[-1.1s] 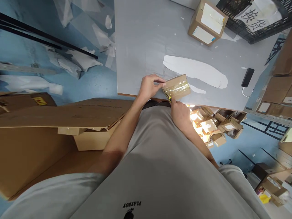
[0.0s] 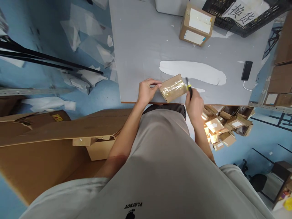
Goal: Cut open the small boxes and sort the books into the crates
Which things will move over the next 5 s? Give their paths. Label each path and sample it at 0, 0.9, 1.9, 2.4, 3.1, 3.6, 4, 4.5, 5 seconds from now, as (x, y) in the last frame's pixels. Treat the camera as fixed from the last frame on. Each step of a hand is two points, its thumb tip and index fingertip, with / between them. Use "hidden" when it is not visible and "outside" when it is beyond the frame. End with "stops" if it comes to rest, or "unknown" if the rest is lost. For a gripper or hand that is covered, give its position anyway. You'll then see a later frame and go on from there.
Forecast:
small flat taped cardboard box: (172, 88) (171, 84) (166, 85) (160, 88) stops
yellow and black utility knife: (189, 89) (186, 97) (182, 95) (170, 96) (174, 95) (170, 105) (177, 103) (172, 99) (174, 102)
left hand: (161, 85)/(161, 84) (181, 94)/(182, 88) (175, 98)/(178, 86) (164, 101)/(162, 85) (167, 102)/(165, 88) (163, 104)/(161, 90) stops
right hand: (187, 93)/(185, 92) (185, 97)/(183, 95) (180, 98)/(178, 92) (169, 99)/(166, 91) (174, 97)/(170, 92) (171, 107)/(167, 106) (177, 106)/(173, 100) (173, 102)/(169, 98) (173, 105)/(170, 101)

